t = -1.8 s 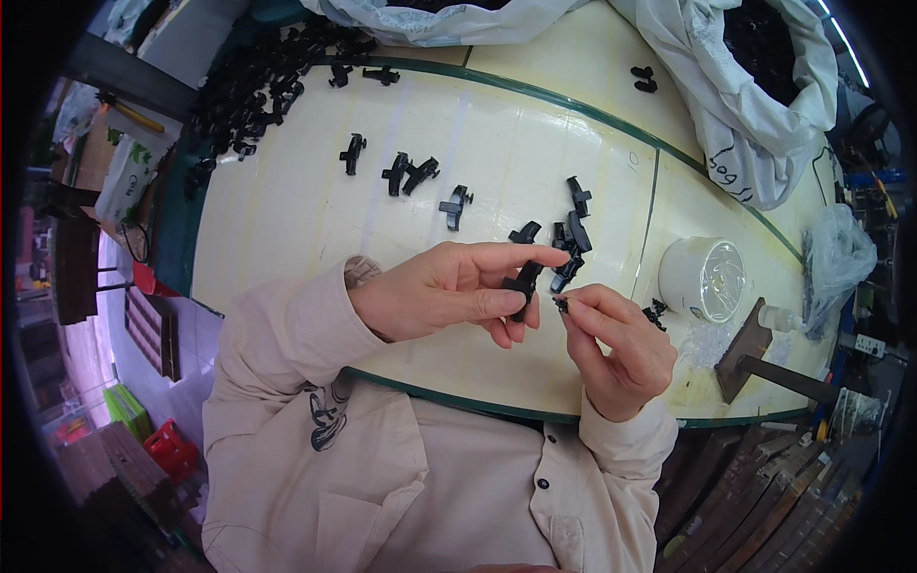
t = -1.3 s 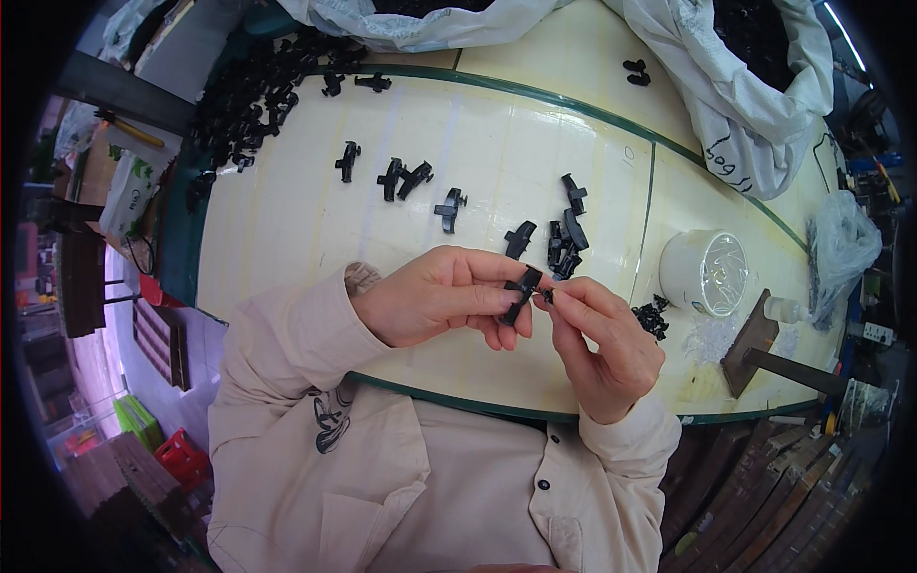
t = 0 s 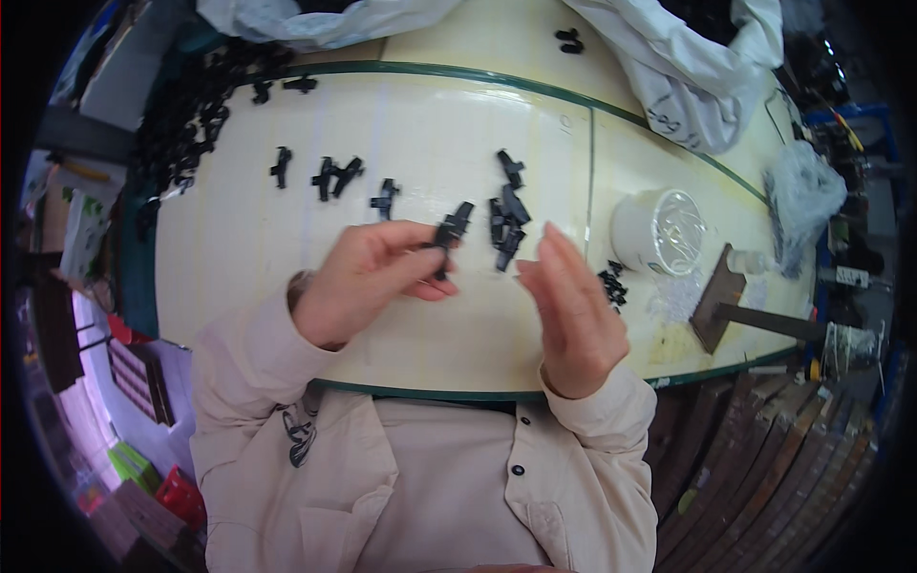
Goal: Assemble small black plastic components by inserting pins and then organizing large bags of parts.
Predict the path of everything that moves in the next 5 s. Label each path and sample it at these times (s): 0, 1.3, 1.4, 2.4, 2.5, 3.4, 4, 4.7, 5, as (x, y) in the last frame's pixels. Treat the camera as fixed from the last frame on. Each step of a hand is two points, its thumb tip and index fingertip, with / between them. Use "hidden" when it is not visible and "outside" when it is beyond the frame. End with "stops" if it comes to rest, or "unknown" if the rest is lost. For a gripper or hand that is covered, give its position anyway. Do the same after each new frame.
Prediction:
black plastic clip: (443, 249) (361, 186) stops
black plastic clip: (460, 218) (460, 218) (460, 218) (460, 218) (460, 218) (465, 225) (487, 247) (476, 293) (475, 301)
small black pin: hidden (492, 304) (486, 299) (485, 305) (483, 310) (680, 255) (643, 285) (515, 283) (498, 291)
left hand: (434, 257)/(452, 246) (479, 302)/(493, 302) (473, 300)/(486, 302) (470, 298)/(470, 322) (471, 302)/(469, 329) (453, 242)/(452, 224) (484, 268)/(485, 253) (468, 290)/(491, 260) (469, 294)/(494, 276)
right hand: (532, 286)/(545, 244) (491, 317)/(503, 297) (495, 314)/(497, 290) (502, 310)/(499, 294) (500, 316)/(496, 299) (684, 272)/(692, 265) (640, 303)/(655, 288) (524, 297)/(530, 281) (511, 308)/(513, 289)

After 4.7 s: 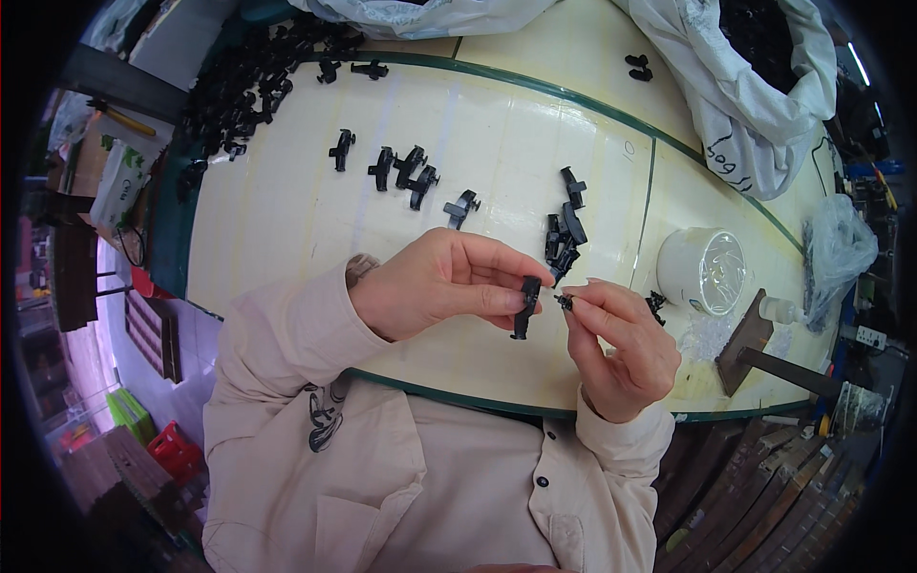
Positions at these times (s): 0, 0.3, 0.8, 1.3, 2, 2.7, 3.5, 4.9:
black plastic clip: (526, 307) (523, 314) (523, 316) (520, 311) (446, 170) (449, 179) stops
black plastic clip: (573, 186) (573, 186) (573, 186) (573, 186) (573, 186) (573, 186) (573, 186) (556, 199)
small black pin: (565, 302) (547, 308) (540, 309) (538, 299) hidden hidden hidden hidden
small black pin: hidden hidden hidden hidden (647, 341) (541, 320) (649, 324) (704, 308)
left hand: (519, 302)/(543, 276) (519, 307)/(543, 292) (516, 311)/(539, 299) (512, 305)/(532, 290) (460, 212)/(462, 186) (524, 329)/(540, 321) (563, 206)/(569, 177) (550, 195)/(554, 187)
right hand: (570, 317)/(581, 303) (556, 325)/(564, 308) (552, 328)/(556, 307) (552, 332)/(554, 306) (649, 351)/(660, 346) (544, 334)/(556, 318) (651, 337)/(666, 330) (706, 320)/(719, 316)

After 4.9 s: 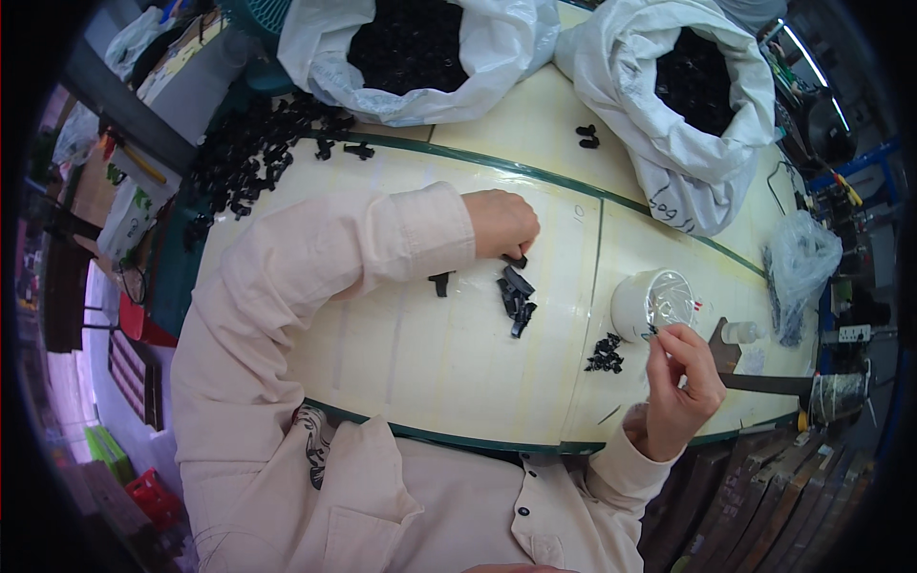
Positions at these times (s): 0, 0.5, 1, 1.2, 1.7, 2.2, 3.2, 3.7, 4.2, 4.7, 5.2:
black plastic clip: (514, 258) (480, 340) (483, 353) (484, 354) (483, 352) (482, 353) (417, 232) stops
small black pin: (651, 332) (545, 352) (505, 349) (505, 349) (503, 347) (500, 347) hidden hidden hidden hidden hidden
small black pin: hidden hidden hidden hidden hidden hidden (591, 363) (548, 372) (512, 373) (497, 394) (565, 366)
left hand: (509, 255)/(512, 248) (479, 335)/(497, 320) (477, 351)/(497, 341) (481, 352)/(500, 343) (480, 350)/(500, 343) (478, 352)/(496, 342) (416, 280)/(417, 258) (511, 365)/(521, 393) (503, 372)/(502, 388) (488, 394)/(482, 403) (508, 330)/(511, 311)
right hand: (655, 343)/(664, 336) (551, 360)/(561, 349) (517, 363)/(519, 349) (515, 362)/(517, 349) (512, 364)/(514, 346) (511, 365)/(511, 349) (596, 376)/(604, 367) (551, 381)/(558, 367) (521, 383)/(521, 370) (509, 402)/(508, 388) (577, 379)/(584, 366)

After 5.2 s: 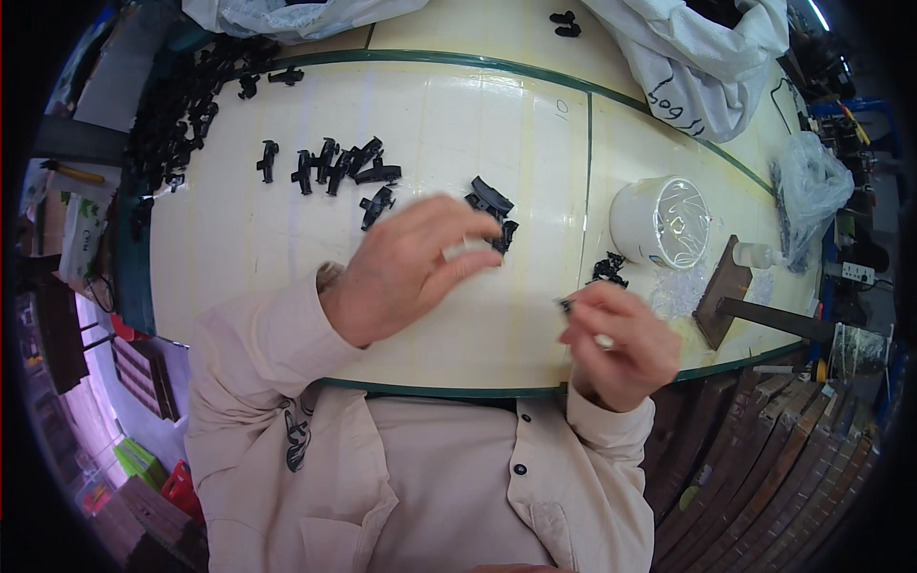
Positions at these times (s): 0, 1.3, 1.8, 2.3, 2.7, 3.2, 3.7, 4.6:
black plastic clip: (491, 195) (465, 275) (467, 282) (487, 299) (480, 290) (480, 288) (469, 304) (183, 304)
small black pin: (566, 305) (542, 298) (528, 285) (525, 292) (508, 290) (566, 278) (575, 296) (477, 312)
left hand: (492, 264)/(494, 239) (483, 305)/(442, 301) (459, 269)/(453, 290) (469, 289)/(497, 257) (465, 287)/(492, 260) (467, 295)/(505, 269) (469, 308)/(493, 298) (179, 310)/(188, 287)
right hand: (581, 320)/(589, 307) (548, 309)/(558, 296) (530, 300)/(539, 284) (526, 303)/(539, 288) (520, 299)/(531, 289) (555, 294)/(576, 280) (569, 313)/(592, 306) (497, 314)/(498, 304)

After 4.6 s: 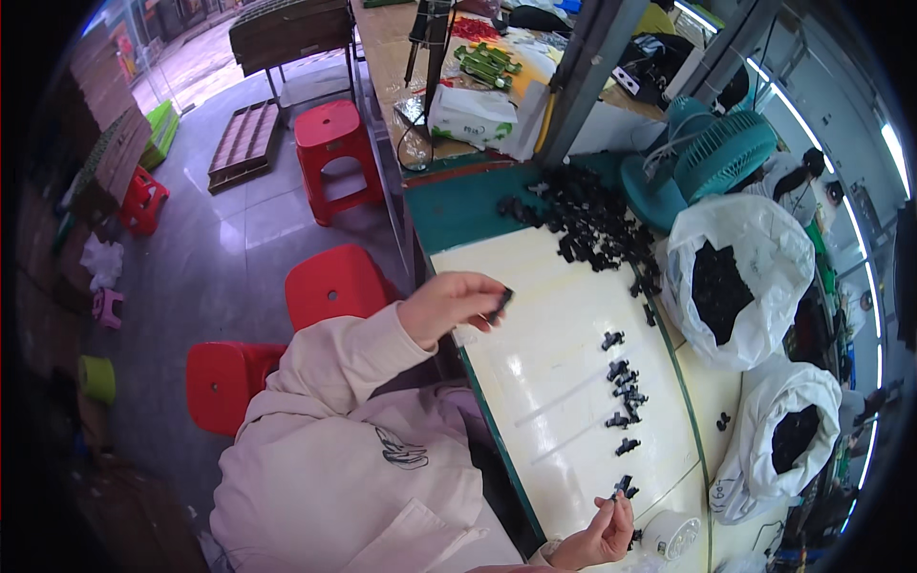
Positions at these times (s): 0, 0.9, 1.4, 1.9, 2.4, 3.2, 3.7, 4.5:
black plastic clip: (500, 305) (424, 258) (423, 253) (418, 257) (424, 229) (451, 144) (423, 224) (574, 491)
small black pin: (615, 496) (504, 270) (502, 276) stops
white paper tissue: hidden hidden hidden hidden hidden (487, 82) (539, 199) (581, 523)
left hand: (496, 303)/(508, 303) (418, 246)/(432, 250) (417, 245)/(428, 249) (411, 248)/(424, 251) (413, 218)/(427, 219) (440, 143)/(451, 137) (423, 216)/(437, 227) (581, 480)/(581, 494)
right hand: (607, 504)/(614, 501) (520, 296)/(513, 281) (521, 308)/(516, 296) (519, 313)/(515, 302) (533, 310)/(534, 294) (506, 42)/(511, 43) (546, 183)/(562, 188) (590, 533)/(611, 524)

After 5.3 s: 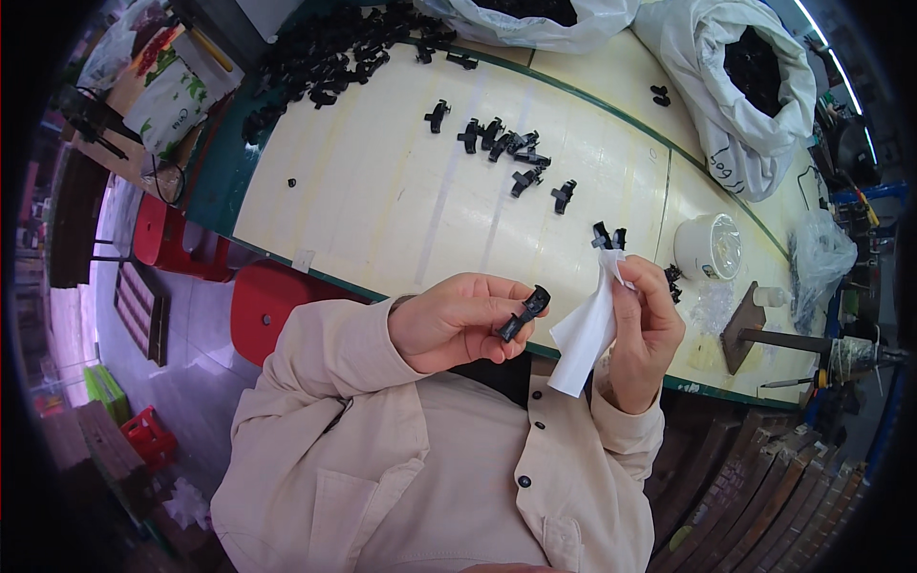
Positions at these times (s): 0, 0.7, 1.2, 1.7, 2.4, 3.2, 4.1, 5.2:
black plastic clip: (523, 314) (496, 337) (459, 236) (446, 251) (268, 234) (273, 231) (265, 227) (269, 223)
white paper tissue: (587, 327) (615, 268) (615, 101) (595, 83) stops
left hand: (518, 309)/(538, 316) (498, 311)/(521, 326) (451, 227)/(476, 229) (426, 233)/(453, 232) (253, 231)/(270, 214) (263, 226)/(282, 207) (255, 218)/(277, 210) (263, 214)/(278, 205)
right hand: (620, 289)/(620, 266) (628, 228)/(632, 217) (622, 70)/(627, 62) (620, 48)/(623, 40) (333, 186)/(324, 169) (329, 195)/(322, 183) (331, 199)/(318, 184) (321, 188)/(313, 173)

